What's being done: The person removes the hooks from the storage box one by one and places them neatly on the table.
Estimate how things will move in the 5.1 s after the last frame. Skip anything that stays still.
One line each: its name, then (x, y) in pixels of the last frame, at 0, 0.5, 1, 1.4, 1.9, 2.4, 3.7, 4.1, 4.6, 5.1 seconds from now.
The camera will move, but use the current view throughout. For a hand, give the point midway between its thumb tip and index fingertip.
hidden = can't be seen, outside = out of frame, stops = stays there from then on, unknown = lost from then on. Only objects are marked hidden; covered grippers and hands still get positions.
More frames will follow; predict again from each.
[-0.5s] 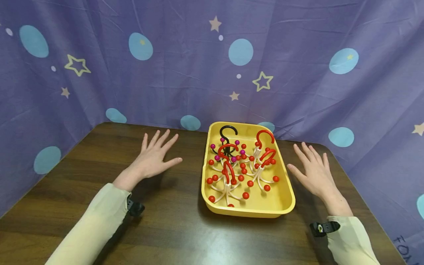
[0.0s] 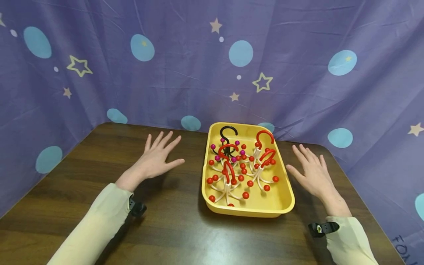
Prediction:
white multi-prong hanger with red hook: (227, 185) (227, 185) (227, 185) (227, 185) (227, 185) (227, 185) (222, 173) (210, 169) (200, 162) (188, 154)
left hand: (177, 148) (186, 149) (202, 155) (216, 161) (229, 167) (226, 166) (215, 151) (205, 144) (194, 138) (180, 131)
right hand: (285, 156) (281, 157) (276, 162) stops

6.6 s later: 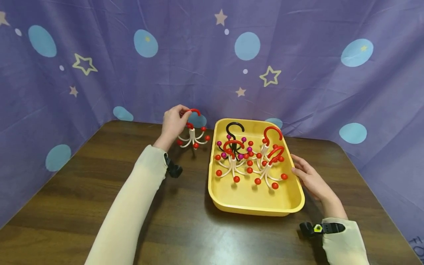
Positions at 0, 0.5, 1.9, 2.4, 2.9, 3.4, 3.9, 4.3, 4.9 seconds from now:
left hand: (186, 111) (187, 113) (189, 113) (202, 120) (216, 134) (226, 143) (226, 146) (228, 148) (226, 143)

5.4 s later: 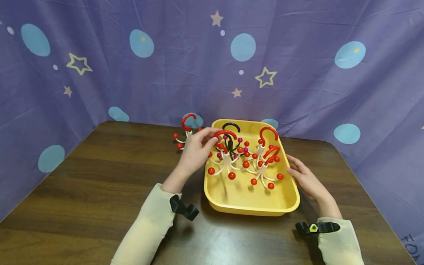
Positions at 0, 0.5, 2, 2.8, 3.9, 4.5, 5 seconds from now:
white multi-prong hanger with red hook: (226, 157) (214, 149) (189, 143) (187, 148) stops
left hand: (215, 134) (203, 126) (177, 122) (174, 127) (178, 130) (201, 129) (230, 131)

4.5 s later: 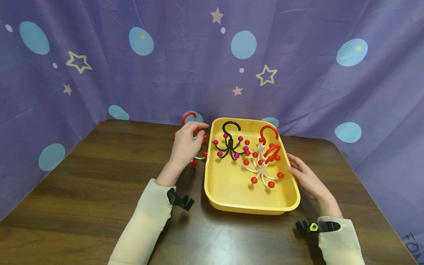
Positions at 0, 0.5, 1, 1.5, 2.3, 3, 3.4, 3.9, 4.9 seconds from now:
white multi-prong hanger with red hook: (264, 166) (264, 166) (264, 166) (264, 166) (264, 168) (258, 166) (254, 166) (241, 164) (200, 159)
left hand: (201, 128) (230, 129) (260, 137) (274, 147) (273, 148) (269, 145) (263, 144) (246, 139) (200, 134)

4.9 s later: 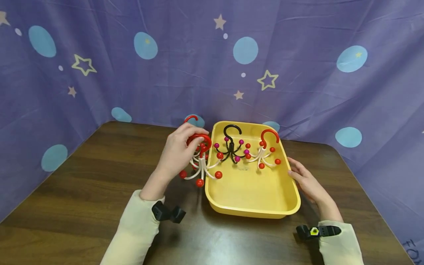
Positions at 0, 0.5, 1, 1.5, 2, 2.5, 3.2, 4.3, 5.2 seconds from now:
white multi-prong hanger with red hook: (201, 161) (189, 161) (185, 163) (189, 168) (190, 168) (190, 164) stops
left hand: (202, 136) (187, 137) (185, 141) (189, 148) (190, 150) (197, 148) (227, 136) (232, 126) (232, 127)

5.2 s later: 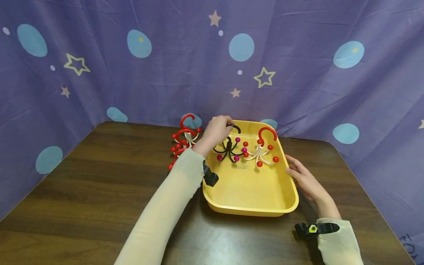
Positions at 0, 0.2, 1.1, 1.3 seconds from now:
black multi-prong hanger with magenta balls: (229, 144) (229, 142) (219, 123) (213, 118)
left hand: (229, 125) (229, 123) (217, 99) (211, 92)

